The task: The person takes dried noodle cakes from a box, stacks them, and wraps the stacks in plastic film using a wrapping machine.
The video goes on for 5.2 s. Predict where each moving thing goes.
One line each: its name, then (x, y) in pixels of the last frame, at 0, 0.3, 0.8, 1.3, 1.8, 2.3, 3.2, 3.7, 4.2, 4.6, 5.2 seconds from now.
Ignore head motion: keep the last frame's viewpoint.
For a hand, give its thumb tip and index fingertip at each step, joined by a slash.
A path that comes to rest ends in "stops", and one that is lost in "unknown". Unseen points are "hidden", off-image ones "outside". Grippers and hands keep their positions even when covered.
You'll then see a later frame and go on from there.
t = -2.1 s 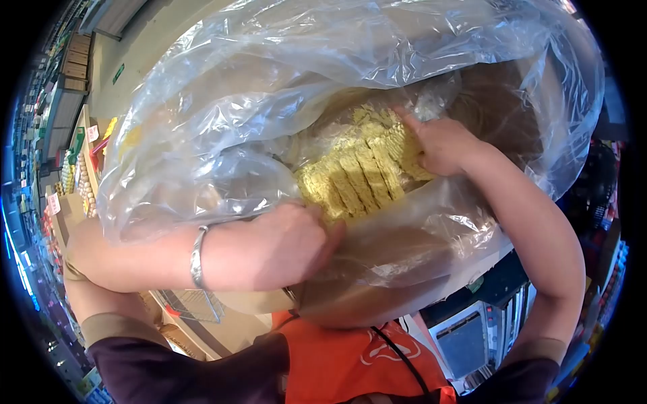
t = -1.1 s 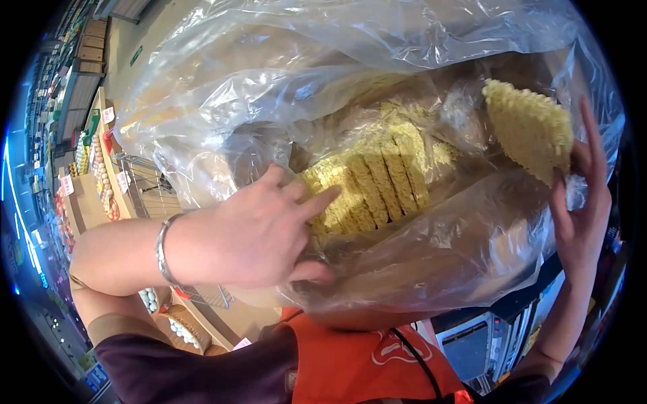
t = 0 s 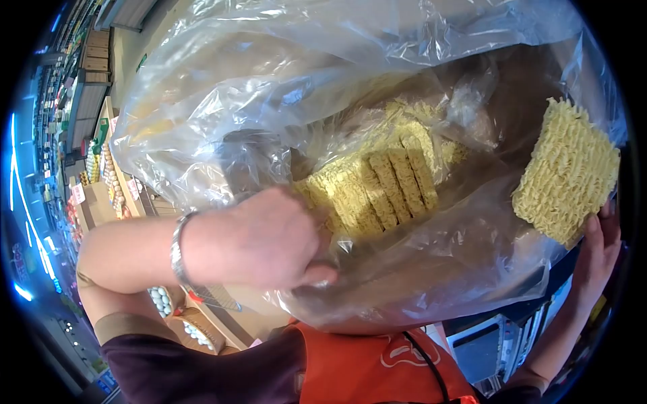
dried noodle cake: (566, 172) (565, 170) (607, 240) (595, 288) hidden hidden (555, 365) hidden (558, 353) (556, 356) hidden
clear plastic box liner: (364, 157) (363, 163) (371, 153) (381, 147) (535, 185) (527, 191) stops
left hand: (321, 284)/(295, 248) (300, 318)/(298, 282) (330, 293)/(309, 265) (345, 259)/(328, 241) (442, 360)/(452, 336) (538, 396)/(542, 385) (554, 361)/(570, 352) unknown

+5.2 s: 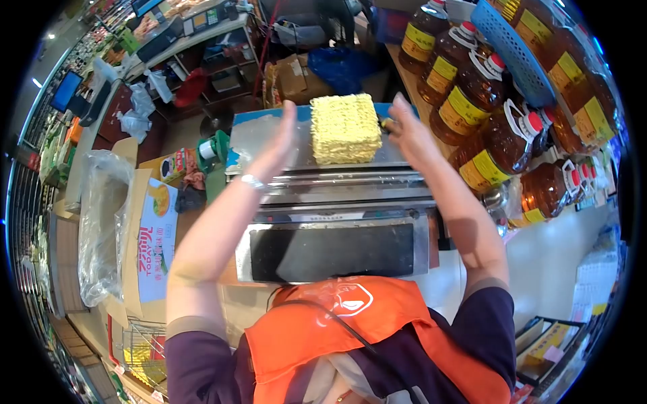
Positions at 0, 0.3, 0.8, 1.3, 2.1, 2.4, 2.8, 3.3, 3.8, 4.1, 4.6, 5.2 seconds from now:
stack of dried noodle cakes: (345, 129) (345, 129) (345, 129) (345, 129) (345, 129) (345, 129) (346, 130) (350, 198) (336, 262) (344, 258) (342, 253) (343, 246)
clear plastic wrapping film: hidden (334, 183) (339, 182) (317, 114) (338, 135) (334, 140) (342, 148) (352, 191) (367, 227) (377, 230) (378, 233) (320, 227)
left hand: (288, 104)/(290, 111) (245, 194)/(256, 168) (278, 188)/(282, 185) (200, 106)/(206, 109) (284, 112)/(289, 119) (305, 79)/(297, 89) (328, 97)/(342, 110) (321, 186)/(339, 184) (321, 255)/(324, 249) (333, 259)/(341, 231) (359, 277)/(370, 253) (346, 268)/(358, 239)
right hand: (400, 101)/(397, 101) (427, 184)/(419, 170) (405, 178)/(407, 178) (464, 73)/(460, 77) (383, 107)/(377, 113) (378, 73)/(383, 77) (365, 96)/(351, 107) (386, 177)/(382, 170) (369, 250)/(369, 232) (411, 233)/(411, 224) (395, 271)/(397, 270) (351, 284)/(351, 262)

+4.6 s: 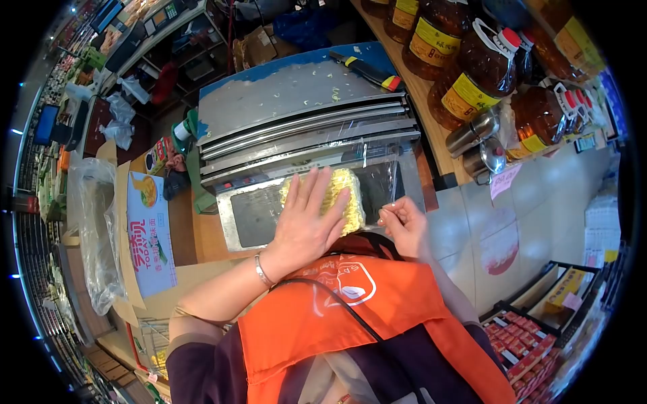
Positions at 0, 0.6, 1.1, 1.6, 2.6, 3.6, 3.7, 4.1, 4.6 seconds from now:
stack of dried noodle cakes: (326, 202) (307, 200) (314, 202) (309, 201) (312, 142) (329, 263) (332, 258) (334, 234) (334, 195)
clear plastic wrapping film: (359, 174) (288, 172) (295, 167) (278, 174) (315, 148) (291, 200) (296, 203) (299, 195) (301, 183)
left hand: (340, 221)/(346, 192) (322, 212)/(324, 175) (283, 207)/(280, 194) (267, 237)/(269, 243) (290, 204)/(257, 114) (292, 283)/(274, 227) (259, 244)/(239, 214) (262, 243)/(261, 249) (307, 246)/(303, 244)
right hand: (383, 212)/(385, 211) (332, 230)/(325, 204) (331, 237)/(300, 204) (326, 235)/(296, 205) (299, 110)/(319, 106) (328, 296)/(355, 212) (330, 295)/(359, 214) (339, 249)/(355, 196) (338, 202)/(332, 190)

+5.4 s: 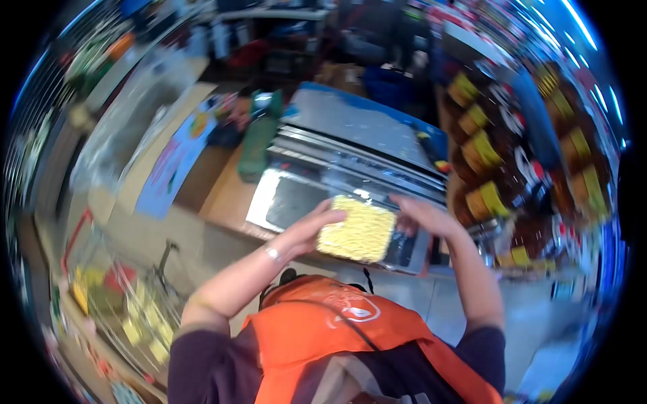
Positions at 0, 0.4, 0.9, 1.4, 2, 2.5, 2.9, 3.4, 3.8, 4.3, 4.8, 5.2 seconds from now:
stack of dried noodle cakes: (357, 229) (344, 244) (350, 255) (349, 253) (348, 251) (351, 247) (348, 236) (350, 233) (343, 226) (334, 233) (309, 224) (268, 261)
clear plastic wrapping film: (374, 197) (387, 216) (376, 205) (370, 200) (376, 204) (375, 200) (378, 216) (392, 208) (388, 204) (362, 204) (325, 225) (273, 226)
black and yellow utility knife: (433, 151) (424, 135) (398, 137) (357, 154) (465, 195) (409, 139) (418, 150) stops
left hand: (345, 214)/(346, 202) (330, 230)/(338, 222) (336, 242)/(333, 222) (337, 240)/(333, 221) (335, 237)/(336, 223) (338, 235)/(340, 224) (327, 220)/(339, 224) (328, 218)/(341, 222) (311, 207)/(335, 217) (304, 213)/(326, 218) (285, 207)/(308, 214) (253, 248)/(261, 229)
right hand: (401, 203)/(396, 199) (429, 149)/(434, 136) (404, 141)/(406, 137) (358, 160)/(365, 154) (470, 197)/(473, 194) (413, 149)/(415, 133) (420, 263)/(414, 267) (392, 231)/(390, 224) (403, 230)/(393, 224) (372, 240)/(360, 218) (341, 261)/(342, 232) (279, 197)/(268, 205)

